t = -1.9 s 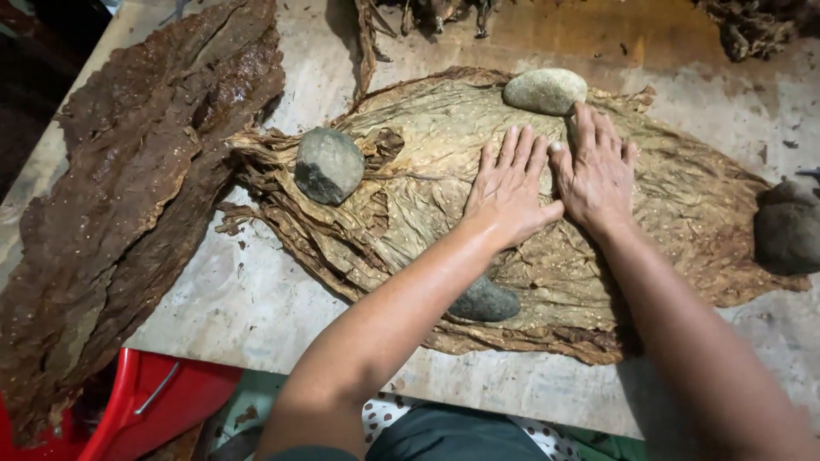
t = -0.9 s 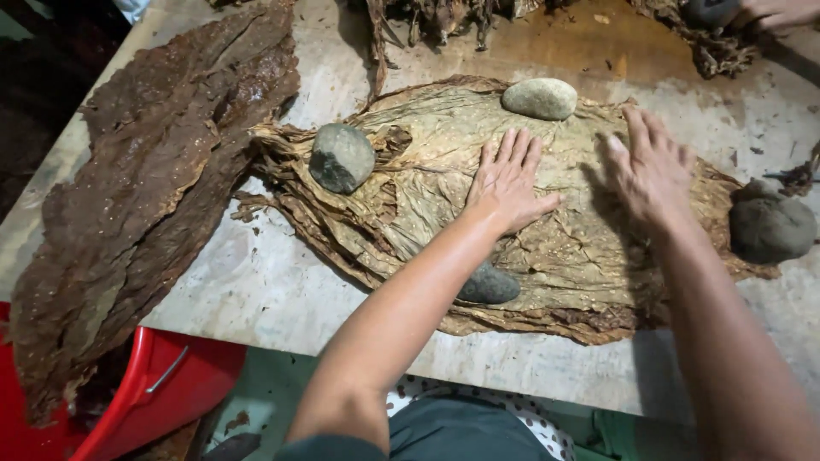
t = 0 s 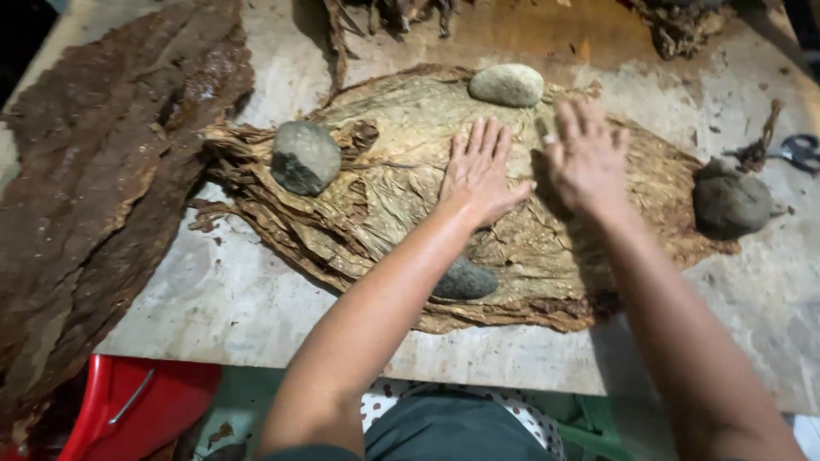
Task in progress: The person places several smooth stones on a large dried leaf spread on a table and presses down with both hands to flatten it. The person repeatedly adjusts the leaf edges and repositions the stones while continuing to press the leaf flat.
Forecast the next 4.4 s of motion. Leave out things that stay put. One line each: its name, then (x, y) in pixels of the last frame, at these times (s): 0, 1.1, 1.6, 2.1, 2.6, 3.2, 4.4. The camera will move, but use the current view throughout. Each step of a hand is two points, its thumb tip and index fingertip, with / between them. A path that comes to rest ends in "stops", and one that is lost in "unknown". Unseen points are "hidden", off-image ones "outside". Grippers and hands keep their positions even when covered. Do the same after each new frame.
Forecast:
left hand: (536, 191)/(508, 130) (450, 161)/(424, 113) (448, 164)/(420, 116) (404, 92)/(388, 69) (392, 80)/(386, 87) (382, 81)/(381, 80) (427, 131)/(412, 107)
right hand: (549, 140)/(559, 106) (530, 139)/(537, 112) (433, 139)/(430, 107) (434, 136)/(432, 108) (435, 136)/(430, 106) (435, 136)/(430, 108) (442, 153)/(442, 119)

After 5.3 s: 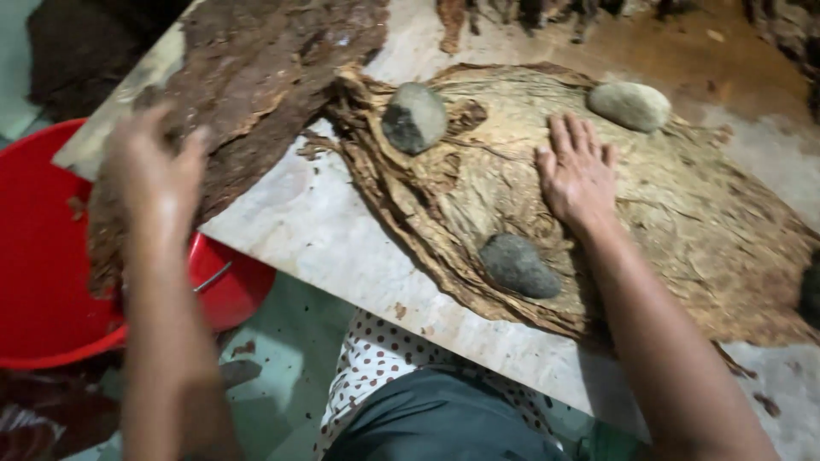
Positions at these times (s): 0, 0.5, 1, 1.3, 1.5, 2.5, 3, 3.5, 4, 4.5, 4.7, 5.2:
large dried tobacco leaf: (243, 96) (234, 112) (237, 103) (236, 101) (236, 100) (265, 68) (285, 47) (677, 221) (619, 221) (612, 203) (620, 213) (606, 203)
left hand: (200, 131)/(175, 108) (184, 215)/(150, 191) (186, 195)/(150, 171) (211, 173)/(177, 149) (220, 155)/(201, 142) unknown
right hand: (541, 144)/(553, 114) (541, 144)/(552, 114) (546, 146)/(558, 114) (545, 146)/(557, 115) (546, 146)/(556, 115) (542, 149)/(554, 121) (630, 97)/(599, 100) unknown

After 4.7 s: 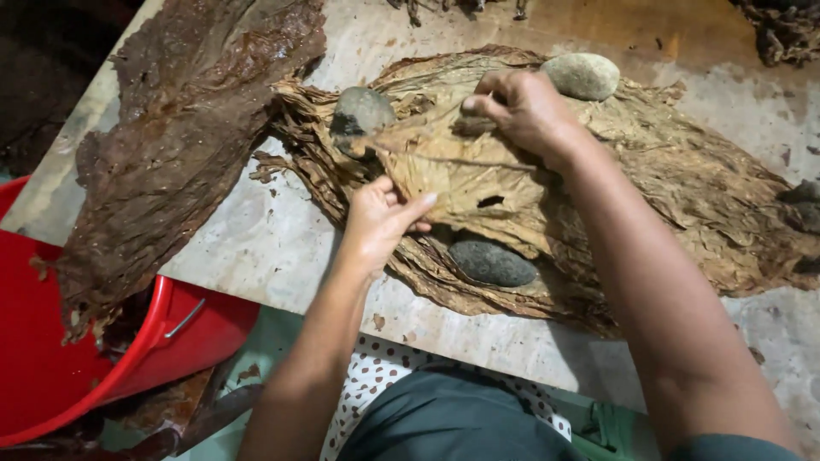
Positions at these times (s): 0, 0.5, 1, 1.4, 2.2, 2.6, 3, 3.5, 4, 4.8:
round gray-green stone with dark patch: (363, 118) (358, 119) (411, 1) (372, 109) (363, 115) (367, 110) (365, 116) (374, 114) stops
large dried tobacco leaf: (583, 186) (567, 179) (565, 176) (563, 174) (550, 178) (551, 178) (552, 175) (567, 179) (572, 185) (584, 172)
left hand: (436, 199)/(431, 191) (418, 206)/(388, 195) (380, 115)/(381, 111) (345, 146)/(322, 112) (338, 149)/(323, 136) (342, 139)/(322, 122) (340, 150)/(329, 131) (361, 108)/(354, 88) (539, 125)/(530, 130) (541, 104)/(538, 100)
right hand: (471, 106)/(468, 123) (342, 140)/(359, 77) outside (362, 110)/(376, 60) (342, 130)/(370, 75) (360, 115)/(376, 68) (355, 132)/(370, 72) (427, 80)/(423, 61) (588, 116)/(583, 117) (509, 209)/(491, 174)

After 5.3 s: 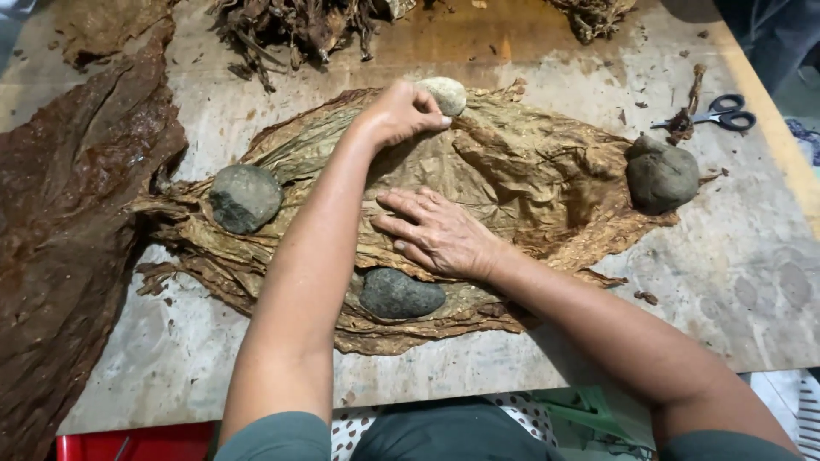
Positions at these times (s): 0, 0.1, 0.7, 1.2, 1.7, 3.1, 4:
pale oval stone: (438, 96) (438, 96) (438, 96) (438, 96) (438, 96) (405, 137) (411, 144)
dark gray oblong stone: (401, 295) (401, 295) (401, 295) (401, 295) (401, 295) (401, 295) (416, 285)
large dried tobacco leaf: (451, 186) (450, 186) (438, 198) (437, 199) (432, 197) (425, 195) (434, 208)
left hand: (445, 125)/(438, 134) (445, 124)/(437, 129) (384, 143)/(378, 150) (359, 146)/(355, 147) (352, 145)/(345, 146) (344, 146)/(339, 132) (378, 236)/(376, 230)
right hand: (397, 246)/(376, 218) (397, 247)/(375, 219) (406, 191)/(404, 145) (410, 197)/(406, 155) (412, 174)/(410, 150) (395, 157)/(411, 131) (430, 314)/(428, 268)

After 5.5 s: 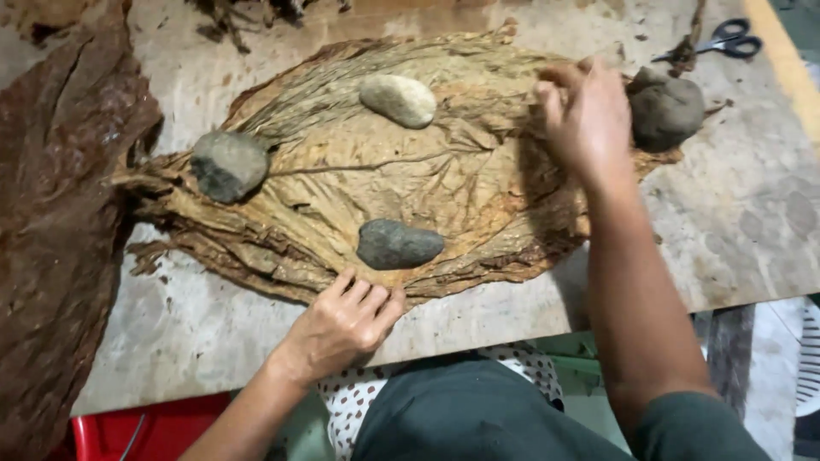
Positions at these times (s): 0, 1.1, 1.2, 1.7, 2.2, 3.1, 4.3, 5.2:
large dried tobacco leaf: (429, 164) (446, 158) (446, 159) (438, 160) (436, 153) (430, 156) (433, 152) (429, 160)
left hand: (395, 305)/(399, 290) (520, 86)/(516, 87) (518, 89)/(511, 88) (506, 80)/(500, 84) (547, 207)/(537, 141) (536, 204)/(547, 160) (529, 179)/(550, 156) (559, 180)/(564, 129)
right hand: (540, 96)/(538, 88) (585, 97)/(582, 93) (578, 104)/(574, 98) (572, 102)/(570, 104) (566, 82)/(567, 82) (513, 80)/(530, 84) (571, 86)/(567, 88) (626, 115)/(677, 67)

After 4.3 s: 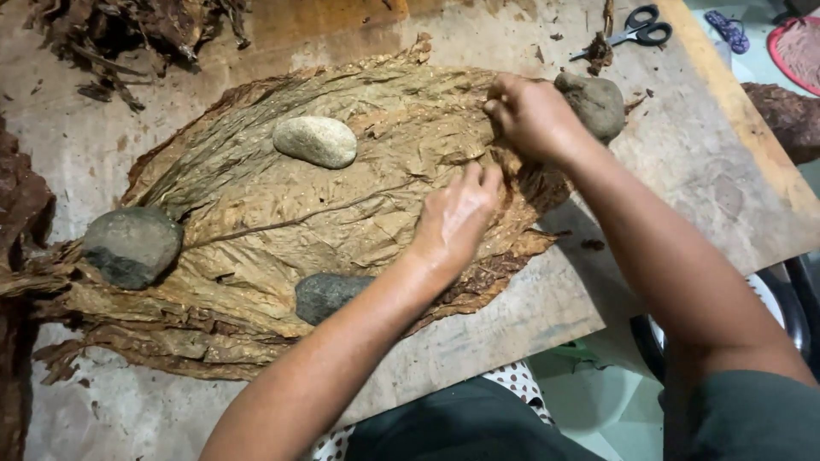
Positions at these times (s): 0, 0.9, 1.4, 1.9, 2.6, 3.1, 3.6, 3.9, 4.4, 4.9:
large knobby gray-brown stone: (593, 106) (585, 105) (549, 101) (517, 131) stops
left hand: (469, 205)/(485, 179) (498, 203)/(495, 149) (496, 201)/(495, 151) (498, 200)/(495, 154) (443, 227)/(416, 170) (440, 229)/(413, 173) (443, 230)/(414, 172) (445, 231)/(418, 172) (378, 69)/(345, 33) (373, 68)/(347, 40)
right hand: (494, 104)/(492, 105) (552, 129)/(595, 73) (530, 129)/(547, 77) (504, 146)/(518, 97) (373, 103)/(371, 58) (366, 113)/(365, 75) (370, 119)/(369, 84) (371, 116)/(370, 82) (371, 113)/(376, 82) (385, 88)/(383, 73)

